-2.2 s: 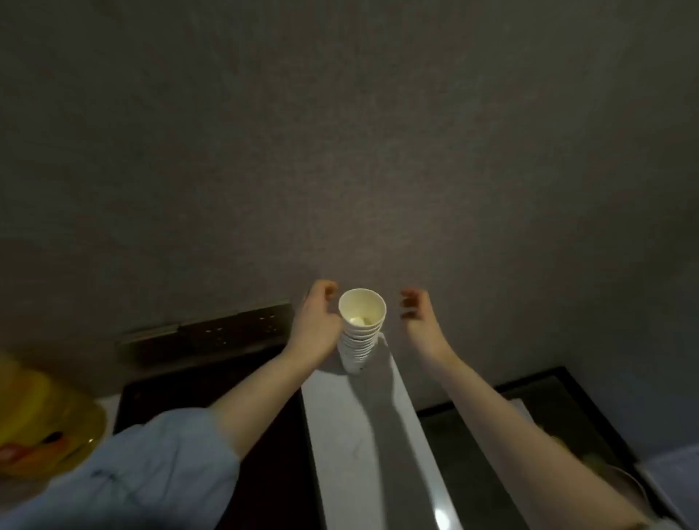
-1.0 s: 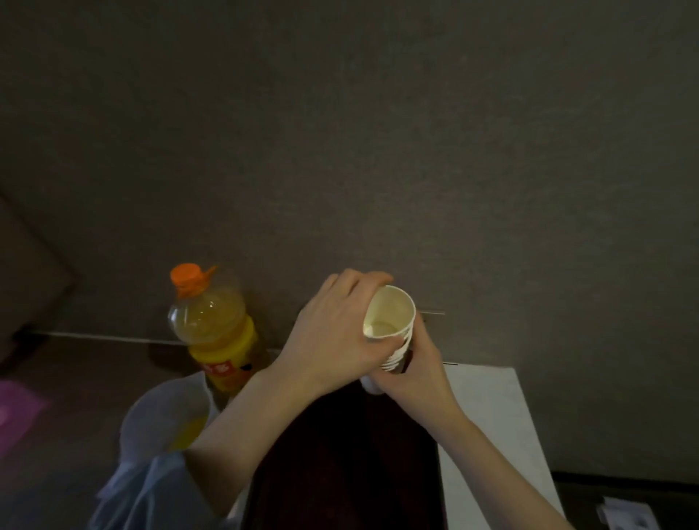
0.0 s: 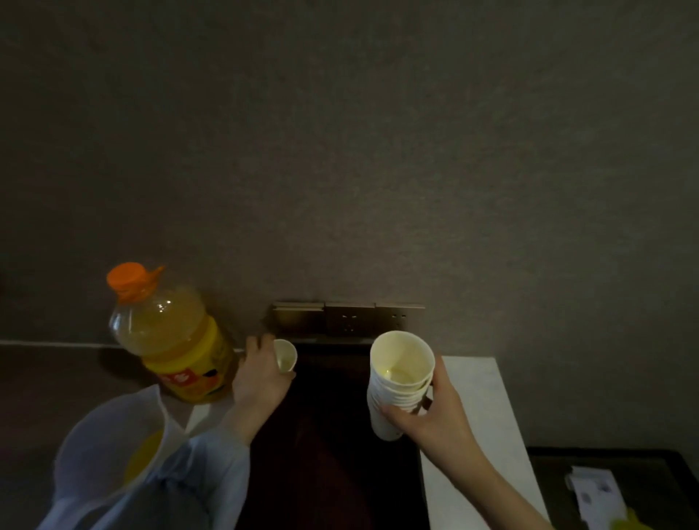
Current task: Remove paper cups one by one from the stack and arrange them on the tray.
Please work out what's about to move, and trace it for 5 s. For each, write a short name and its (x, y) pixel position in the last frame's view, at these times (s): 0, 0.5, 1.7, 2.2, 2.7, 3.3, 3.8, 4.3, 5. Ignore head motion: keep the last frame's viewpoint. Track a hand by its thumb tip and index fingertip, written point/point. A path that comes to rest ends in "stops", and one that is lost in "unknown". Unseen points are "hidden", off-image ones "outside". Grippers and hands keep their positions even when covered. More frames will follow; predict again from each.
stack of white paper cups: (398, 385) (384, 381) (417, 390) (432, 398) (443, 411) (495, 431) (503, 429) (419, 430) (329, 463)
white paper cup: hidden (383, 359) (326, 357) (335, 364) stops
white paper cup: hidden hidden hidden hidden (437, 363) (385, 354) stops
white paper cup: hidden hidden hidden hidden hidden hidden hidden (421, 393) (315, 428)
left hand: (295, 374)/(273, 343) (408, 383)/(394, 309) (336, 365)/(328, 322) (381, 353)/(366, 321) (460, 384)/(438, 344) (408, 359)/(370, 335) (406, 372)/(361, 352) (441, 414)/(407, 348) (334, 450)/(331, 384)
right hand: (375, 407)/(405, 349) (361, 399)/(383, 338) (394, 400)/(423, 347) (405, 402)/(431, 352) (413, 405)/(440, 351) (468, 425)/(495, 378) (480, 427)/(496, 379) (389, 419)/(413, 373) (292, 458)/(316, 396)

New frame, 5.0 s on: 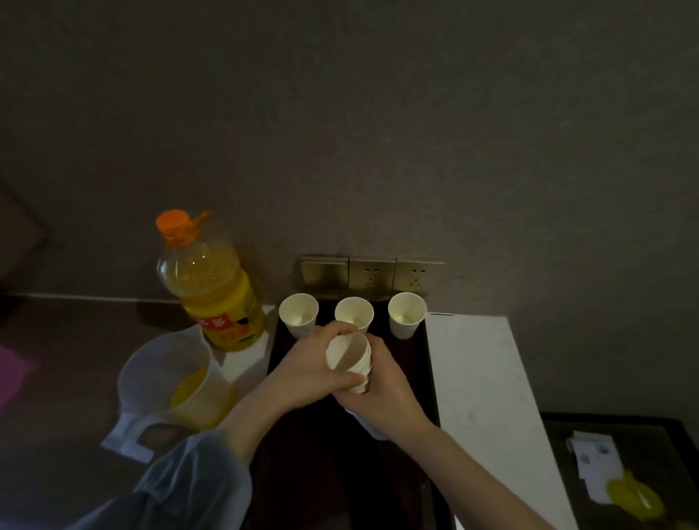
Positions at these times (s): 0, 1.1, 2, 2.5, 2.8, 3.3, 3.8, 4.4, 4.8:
stack of white paper cups: (359, 388) (405, 400) (426, 403) (449, 409) (446, 396) (464, 383) (469, 377) (495, 383) (495, 378)
white paper cup: (347, 356) (306, 347) stops
white paper cup: hidden hidden (352, 319) (365, 352) (358, 353) stops
white paper cup: hidden hidden hidden hidden (442, 362) (456, 348) (453, 355) (416, 349) (411, 355)
left hand: (364, 378)/(359, 324) (325, 359)/(301, 319) (369, 318)/(349, 288) (393, 362)/(363, 314) (469, 385)/(453, 324) (477, 371)/(462, 317) (466, 373)/(462, 335) (430, 361)/(421, 321) (469, 330)/(439, 294)
right hand: (326, 384)/(347, 331) (379, 390)/(405, 351) (398, 382)/(432, 341) (420, 390)/(459, 345) (417, 388)/(446, 326) (437, 383)/(469, 322) (443, 388)/(456, 341) (467, 390)/(496, 347) (470, 394)/(495, 340)

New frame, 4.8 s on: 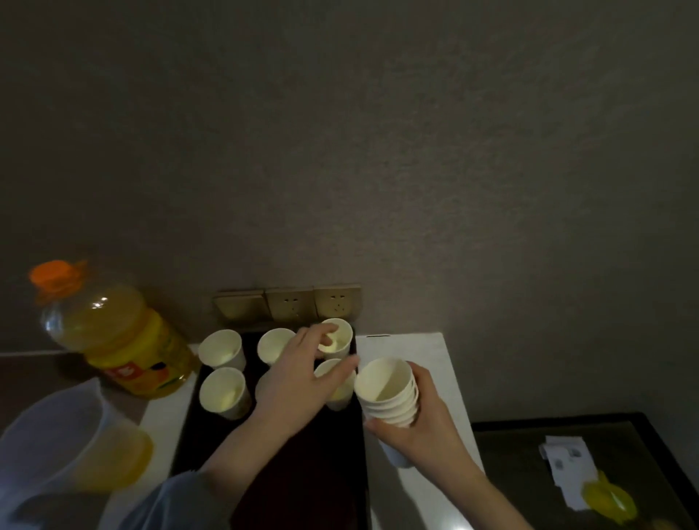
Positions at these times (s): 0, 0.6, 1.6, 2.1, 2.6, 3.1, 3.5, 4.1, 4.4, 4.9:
stack of white paper cups: (389, 407) (238, 499) (264, 515) (279, 498) (285, 478) (321, 482) (331, 487) (343, 462) (343, 463) (365, 463)
white paper cup: hidden (218, 467) (199, 456) stops
white paper cup: hidden hidden (263, 480) (278, 461) (279, 447) (268, 443) (271, 457) stops
left hand: (358, 359)/(338, 322) (230, 479)/(233, 431) (278, 516)/(286, 423) (296, 484)/(299, 410) (297, 462)/(298, 417) (280, 465)/(279, 403) (309, 439)/(296, 384) (356, 451)/(359, 397) (354, 456)/(362, 402) (349, 431)/(345, 370)
right hand: (363, 427)/(390, 366) outside/(233, 458) outside/(262, 462) (240, 510)/(275, 444) (248, 489)/(278, 422) (291, 487)/(324, 429) (297, 493)/(339, 427) (306, 474)/(343, 401) (308, 474)/(340, 404) (329, 476)/(364, 417)

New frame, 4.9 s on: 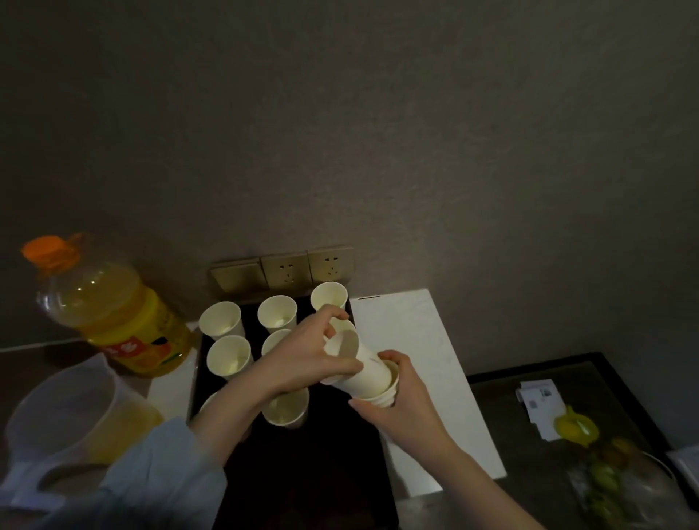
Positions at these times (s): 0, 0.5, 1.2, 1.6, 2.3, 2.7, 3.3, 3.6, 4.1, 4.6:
stack of white paper cups: (377, 391) (412, 385) (319, 390) (210, 484) (232, 524) (236, 529) (262, 514) (268, 505) (266, 496) (257, 495)
white paper cup: (354, 363) (340, 368) (343, 387) (345, 397) stops
white paper cup: hidden hidden hidden hidden (158, 499) (190, 508) (171, 521) stops
white paper cup: hidden hidden hidden hidden hidden hidden (272, 492) (277, 486) (275, 479) (264, 472)
left hand: (362, 363)/(350, 316) (356, 390)/(345, 329) (333, 411)/(319, 335) (215, 484)/(220, 421) (184, 494)/(171, 444) (239, 504)/(213, 434) (286, 529)/(286, 454) (286, 521)/(287, 449) (288, 507)/(284, 447) (271, 430)/(265, 431)
right hand: (347, 405)/(372, 354) (382, 381)/(418, 339) (304, 380)/(344, 313) (207, 474)/(231, 423) outside/(249, 467) outside/(261, 454) outside/(276, 442) outside/(278, 433) (256, 521)/(269, 435) (259, 506)/(263, 431)

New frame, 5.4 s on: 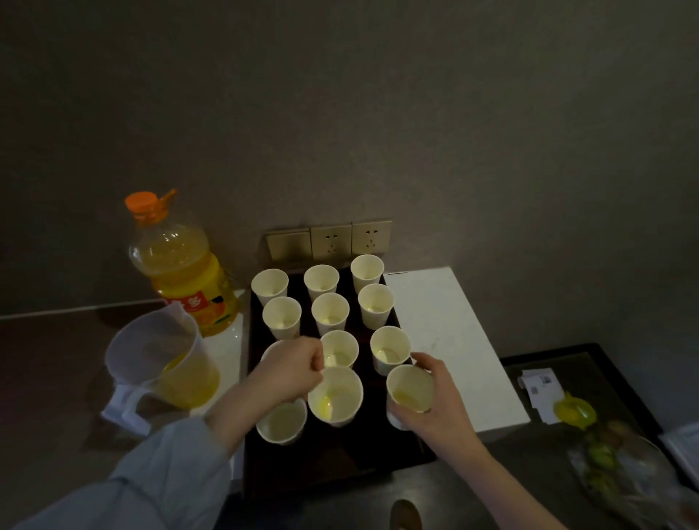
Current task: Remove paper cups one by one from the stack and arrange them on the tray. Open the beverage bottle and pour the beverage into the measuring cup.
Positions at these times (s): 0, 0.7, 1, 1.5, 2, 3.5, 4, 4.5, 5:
white paper cup: (335, 396) (345, 401) (344, 400) (349, 407) stops
large orange juice bottle: (182, 271) (182, 271) (182, 271) (182, 271) (182, 271) (193, 276) (194, 273) stops
orange bottle cap: (141, 202) (141, 202) (141, 202) (141, 202) (141, 202) (140, 199) (94, 249) (150, 327) (148, 334)
left hand: (317, 371)/(320, 369) (329, 378)/(328, 379) (333, 373)/(323, 374) (327, 337)/(313, 338) (213, 213)/(206, 204) (157, 206)/(144, 191) (119, 251)/(106, 248) (162, 334)/(153, 323) (137, 298)/(129, 282)
right hand: (383, 407)/(410, 355) (381, 414)/(405, 367) (379, 418)/(404, 366) (383, 313)/(406, 278) (241, 246)/(253, 205) (136, 231)/(168, 210) (142, 230)/(174, 201) (140, 230)/(172, 202) (151, 263)/(172, 215)

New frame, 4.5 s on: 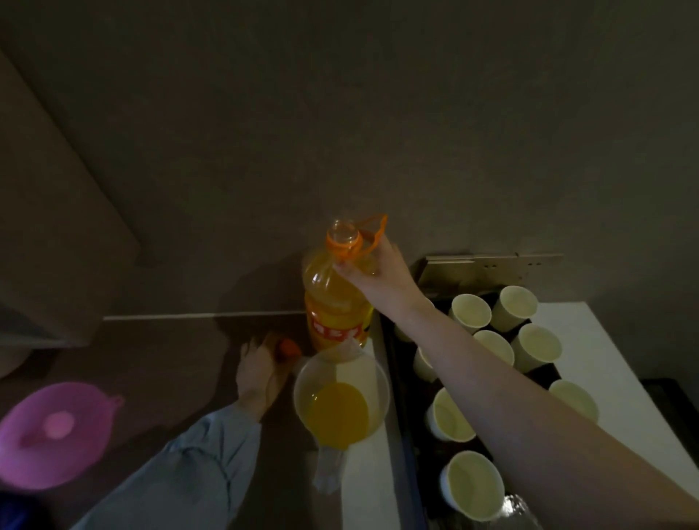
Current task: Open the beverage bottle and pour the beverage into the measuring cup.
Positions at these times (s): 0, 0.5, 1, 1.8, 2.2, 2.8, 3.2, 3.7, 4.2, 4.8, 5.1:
large orange juice bottle: (340, 291) (343, 292) (341, 294) (370, 228) (460, 280) (494, 399) (508, 402) (504, 410) (502, 401) stops
left hand: (299, 358)/(284, 342) (283, 319)/(269, 298) (344, 321)/(327, 276) (367, 270)/(349, 208) (480, 339)/(430, 267) (541, 467)/(486, 387) (534, 460)/(522, 403) (533, 468)/(520, 413) (524, 445)/(521, 405) (531, 446)/(527, 403) (518, 439)/(513, 399)
right hand: (333, 257)/(355, 223) (342, 296)/(355, 238) (342, 320)/(353, 266) (373, 271)/(388, 189) (504, 325)/(467, 182) (512, 449)/(466, 343) (513, 452)/(463, 359) (500, 451)/(454, 368) (499, 439)/(449, 360) (501, 435)/(448, 344) (501, 438)/(445, 348)

